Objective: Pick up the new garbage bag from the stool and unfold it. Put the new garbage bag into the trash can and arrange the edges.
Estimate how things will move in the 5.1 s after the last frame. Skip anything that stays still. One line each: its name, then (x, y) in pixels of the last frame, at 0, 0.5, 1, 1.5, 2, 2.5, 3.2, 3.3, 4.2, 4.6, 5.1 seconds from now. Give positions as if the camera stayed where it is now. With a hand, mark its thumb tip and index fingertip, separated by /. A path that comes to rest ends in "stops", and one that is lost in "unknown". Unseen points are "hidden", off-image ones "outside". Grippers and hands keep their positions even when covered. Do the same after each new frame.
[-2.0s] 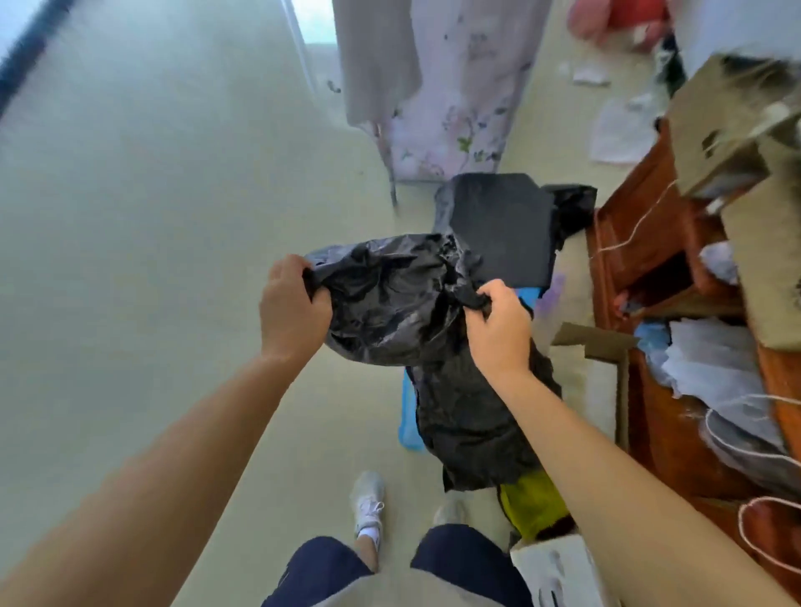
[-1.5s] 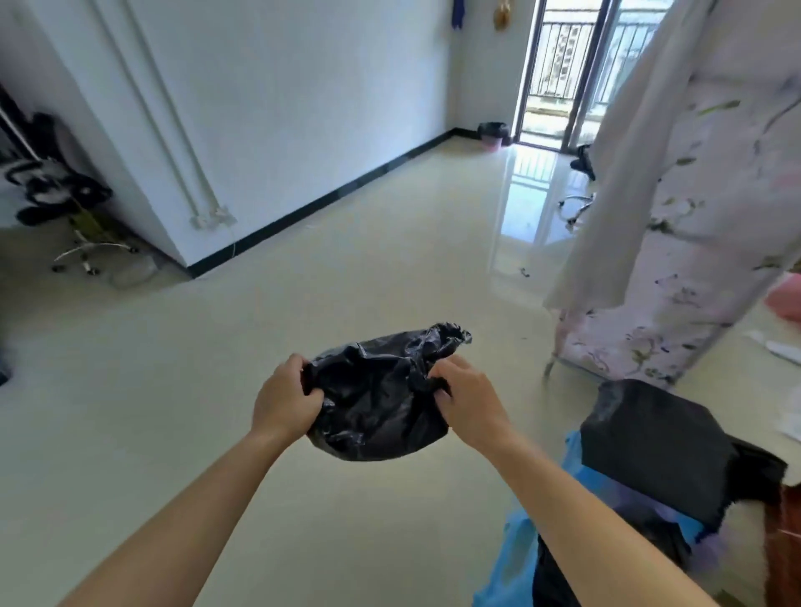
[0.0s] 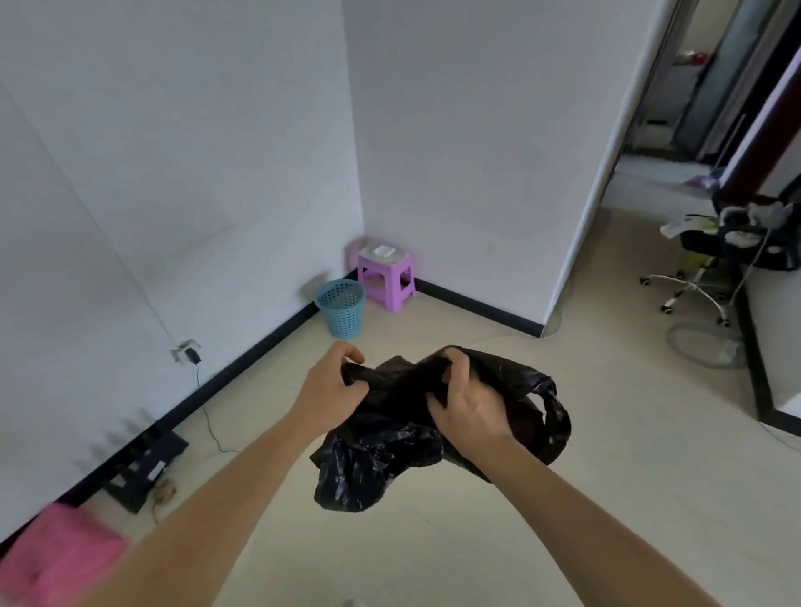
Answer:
black garbage bag: (419, 419) (316, 325) (333, 250) (329, 227) (318, 211) (332, 269) (342, 305) (341, 308) (339, 304) stops
left hand: (361, 383)/(363, 363) (292, 274)/(296, 271) (299, 241)/(305, 219) (283, 224)/(285, 224) (290, 218)/(301, 214) (316, 277)/(321, 276) (336, 294)/(340, 293) (336, 296)/(341, 296) (318, 288)/(326, 285) (320, 280)/(318, 285) (324, 283)/(323, 285)
right hand: (429, 393)/(442, 352) (359, 292)/(353, 270) (360, 221)/(365, 224) (357, 201)/(359, 203) (335, 200)/(336, 203) (342, 260)/(343, 257) (350, 297)/(351, 298) (351, 300)/(352, 301) (346, 292)/(350, 291) (357, 276)/(363, 279) (359, 282)/(361, 285)

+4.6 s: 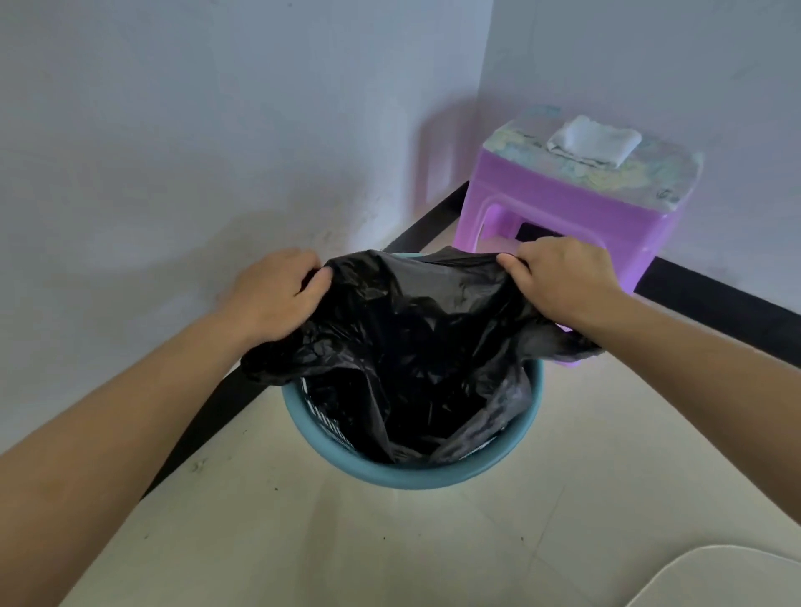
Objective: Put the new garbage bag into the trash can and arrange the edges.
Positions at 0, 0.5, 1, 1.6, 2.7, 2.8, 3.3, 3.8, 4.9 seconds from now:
black garbage bag: (413, 350) (413, 344) (411, 338) (413, 268) (405, 278) (404, 279) (410, 295) (407, 301) (407, 294)
blue perforated trash can: (411, 382) (411, 382) (411, 382) (410, 316) (405, 315) (406, 315) (409, 330) stops
left hand: (326, 263)/(313, 284) (347, 263)/(340, 272) (357, 291)/(336, 294) (346, 233)/(316, 226) (338, 279)/(305, 227) (336, 294)/(306, 241) (358, 291)/(324, 243) (345, 311)/(309, 248) (325, 292)/(321, 274)
right hand: (501, 250)/(523, 265) (485, 268)/(495, 284) (480, 259)/(486, 263) (495, 288)/(500, 257) (509, 227)/(527, 207) (483, 243)/(513, 212) (457, 299)/(475, 294) (452, 296)/(440, 285) (489, 300)/(485, 293)

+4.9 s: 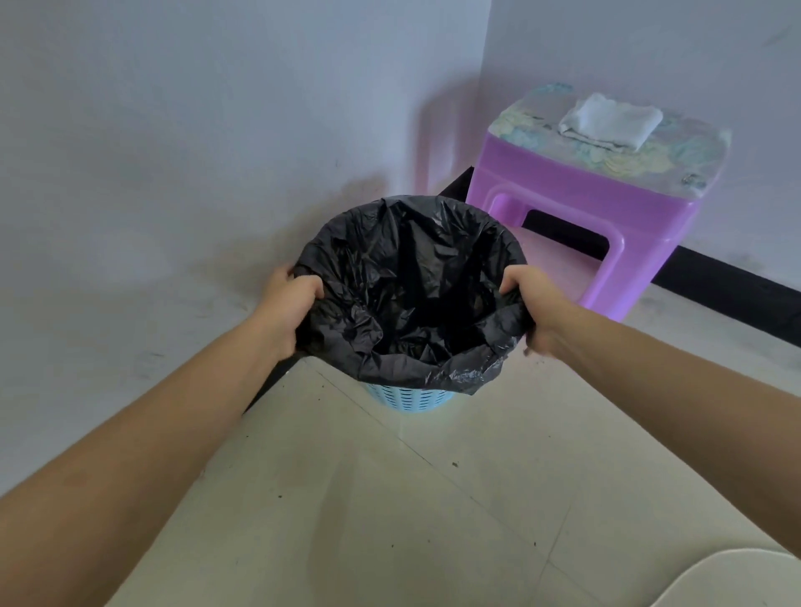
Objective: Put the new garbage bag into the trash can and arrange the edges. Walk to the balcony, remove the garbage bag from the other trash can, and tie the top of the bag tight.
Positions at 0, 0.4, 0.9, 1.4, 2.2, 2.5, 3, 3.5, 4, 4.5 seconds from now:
blue perforated trash can: (411, 325) (411, 317) (404, 310) (404, 310) (404, 310) (404, 310) hidden hidden hidden hidden
left hand: (322, 295)/(318, 275) (320, 273)/(318, 259) (383, 298)/(369, 270) (376, 292)/(363, 274) unknown
right hand: (499, 300)/(494, 292) (501, 269)/(519, 259) (454, 291)/(470, 256) (461, 284)/(474, 258) unknown

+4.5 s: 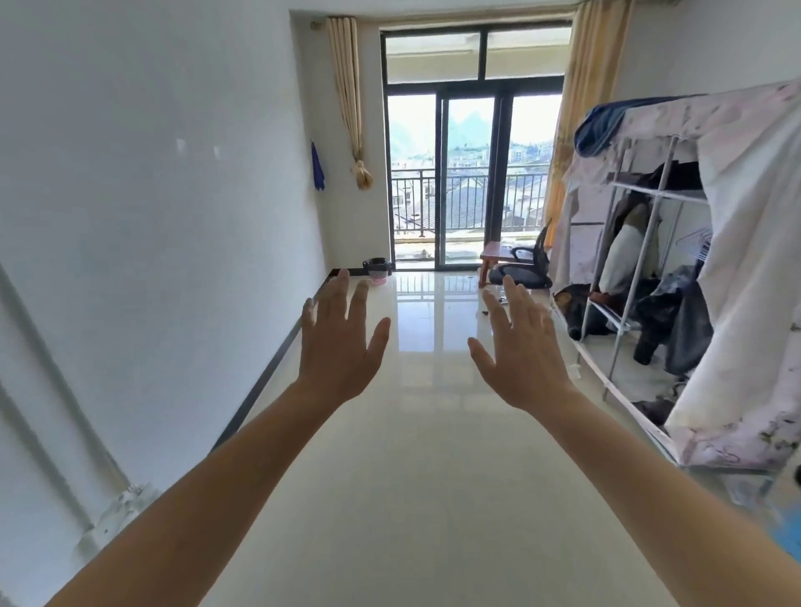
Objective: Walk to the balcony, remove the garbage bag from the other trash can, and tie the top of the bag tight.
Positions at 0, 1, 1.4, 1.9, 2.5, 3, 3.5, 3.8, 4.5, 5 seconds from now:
left hand: (382, 320)/(362, 287) (384, 208)/(376, 199) (383, 195)/(378, 187) (370, 188)/(365, 183) (372, 185)/(368, 181) (361, 189)/(358, 186) (371, 198)/(368, 196) (372, 203)/(369, 202) (367, 258)/(362, 260) (367, 258)/(365, 260)
right hand: (473, 341)/(489, 294) (414, 219)/(420, 204) (409, 200)/(415, 189) (391, 197)/(395, 189) (390, 193)/(394, 187) (378, 195)/(382, 191) (387, 203)/(391, 201) (386, 209)/(391, 209) (387, 259)/(395, 263) (386, 261)/(387, 263)

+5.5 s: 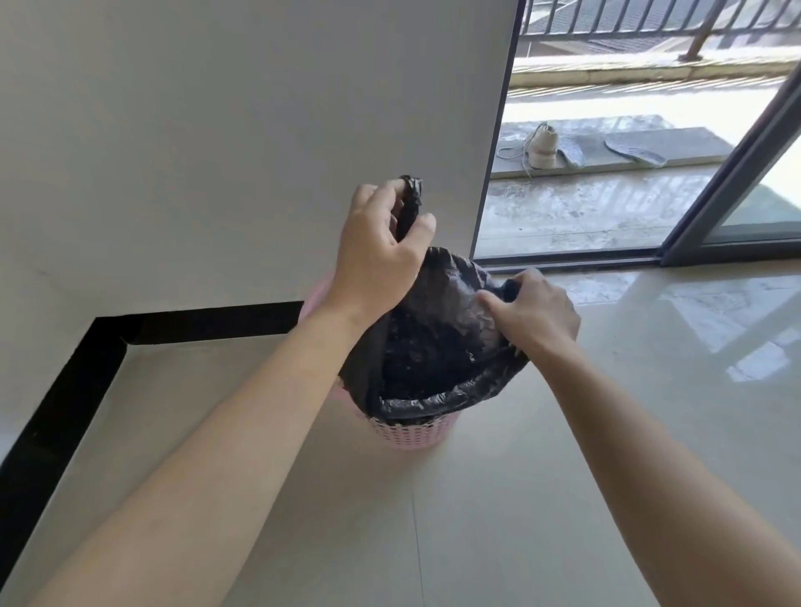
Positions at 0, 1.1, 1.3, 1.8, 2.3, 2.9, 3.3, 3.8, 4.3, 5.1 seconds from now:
black garbage bag with handles: (428, 338) (434, 325) (426, 325) (436, 332) (428, 342) (430, 347) (419, 341) (429, 341) (427, 359) (421, 367)
left hand: (426, 214)/(423, 200) (354, 247)/(311, 238) (394, 306)/(322, 241) (422, 249)/(365, 204) (373, 195)/(373, 251) (422, 252)/(413, 261) (369, 242)/(368, 219) (376, 255)/(358, 267) (381, 225)/(375, 251) (416, 292)/(405, 302)
right hand: (484, 287)/(510, 294) (484, 260)/(555, 236) (459, 320)/(513, 262) (500, 244)/(507, 232) (489, 236)/(481, 282) (448, 264)/(447, 289) (490, 283)/(477, 295) (542, 245)/(508, 260) (477, 265)/(467, 300) (429, 315)/(446, 322)

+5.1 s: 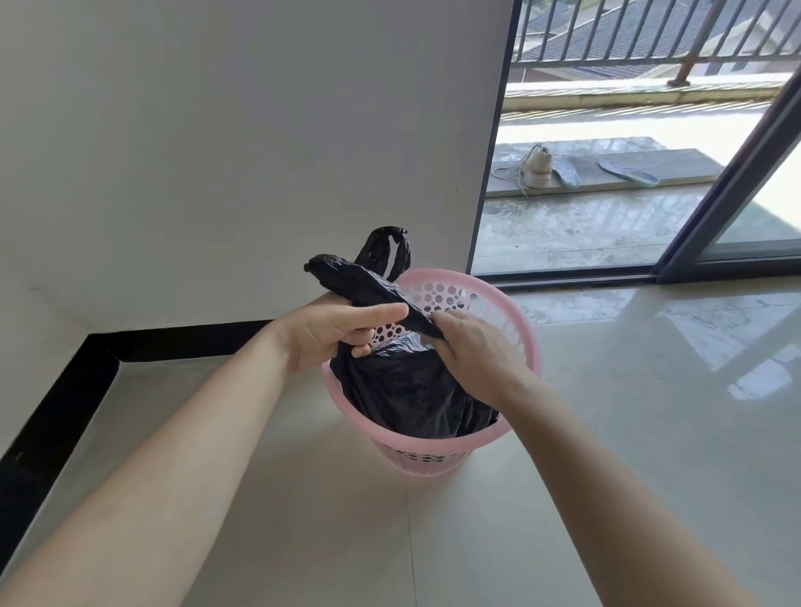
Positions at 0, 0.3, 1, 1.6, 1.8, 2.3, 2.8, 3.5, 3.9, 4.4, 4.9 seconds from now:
black garbage bag with handles: (416, 386) (414, 377) (416, 373) (411, 374) (407, 368) (414, 370) (424, 360) (422, 372) (422, 381) (432, 382) (420, 369)
left hand: (410, 309)/(400, 319) (390, 280)/(414, 310) (373, 276)/(388, 285) (381, 293)/(377, 288) (374, 283)/(374, 278) (381, 282)/(374, 274) (353, 224)/(380, 246) (342, 231)/(370, 270) (364, 269)/(375, 322) (425, 320)/(420, 328) (371, 249)/(374, 282)
right hand: (424, 332)/(441, 340) (423, 316)/(436, 350) (425, 310)/(424, 316) (435, 305)/(421, 306) (425, 314)/(432, 334) (425, 329)/(418, 308) (521, 260)/(504, 263) (538, 250)/(506, 266) (502, 262)/(492, 289) (505, 248)/(481, 275) (444, 316)/(438, 319)

